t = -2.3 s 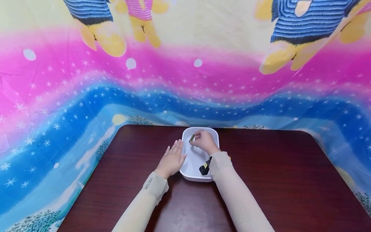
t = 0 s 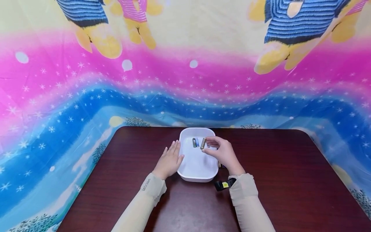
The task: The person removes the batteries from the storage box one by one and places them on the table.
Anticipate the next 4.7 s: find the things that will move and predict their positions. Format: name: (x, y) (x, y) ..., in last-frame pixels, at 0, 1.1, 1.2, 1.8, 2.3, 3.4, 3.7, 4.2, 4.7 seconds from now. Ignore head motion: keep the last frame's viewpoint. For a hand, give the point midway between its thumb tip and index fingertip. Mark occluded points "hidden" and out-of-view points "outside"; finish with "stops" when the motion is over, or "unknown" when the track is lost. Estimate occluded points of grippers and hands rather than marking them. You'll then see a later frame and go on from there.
black and gold battery: (203, 144) (218, 151) (220, 151) (229, 153) (231, 157) (231, 161) stops
right hand: (206, 145) (221, 153) (223, 152) (232, 154) (234, 158) (234, 161) stops

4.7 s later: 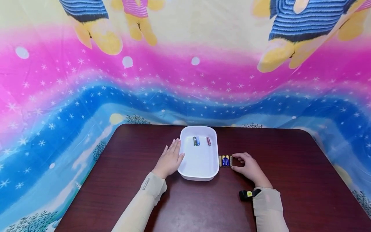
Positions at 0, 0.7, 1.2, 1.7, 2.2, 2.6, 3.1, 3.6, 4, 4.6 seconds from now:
right hand: (235, 162) (235, 160) (237, 157) (235, 153) (231, 147) (224, 142) (216, 137) (208, 132) (203, 131) (198, 132)

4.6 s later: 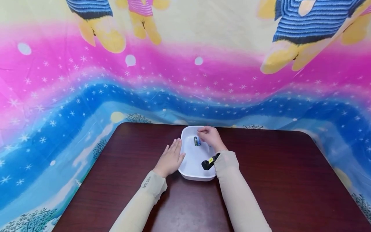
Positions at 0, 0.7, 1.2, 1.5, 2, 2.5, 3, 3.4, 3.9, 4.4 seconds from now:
right hand: (200, 132) (197, 137) (197, 139) (197, 139) (196, 141) stops

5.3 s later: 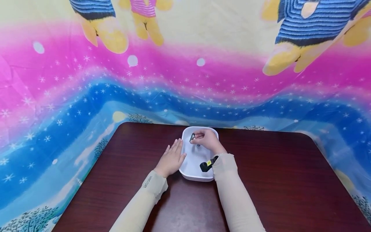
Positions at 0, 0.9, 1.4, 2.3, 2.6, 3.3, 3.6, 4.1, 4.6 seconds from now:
green and black battery: (192, 137) (198, 138) (203, 138) (212, 145) (216, 147) (224, 152) (228, 153) (235, 154) (237, 157)
right hand: (194, 139) (199, 139) (205, 140) (214, 146) (219, 148) (227, 153) (231, 153) (237, 155) (239, 157)

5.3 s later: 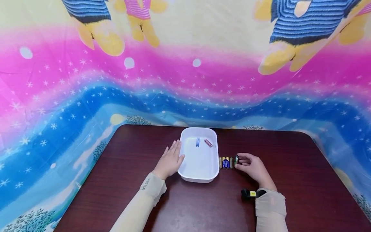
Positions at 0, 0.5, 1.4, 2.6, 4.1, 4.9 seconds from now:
right hand: (239, 160) (239, 161) (238, 162) (237, 162) (232, 152) (221, 144)

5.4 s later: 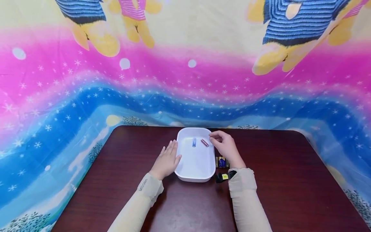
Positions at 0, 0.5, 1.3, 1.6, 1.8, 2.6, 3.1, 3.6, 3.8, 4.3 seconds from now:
right hand: (211, 138) (204, 134) (196, 135) (195, 138) (196, 139) (197, 142) (196, 142) stops

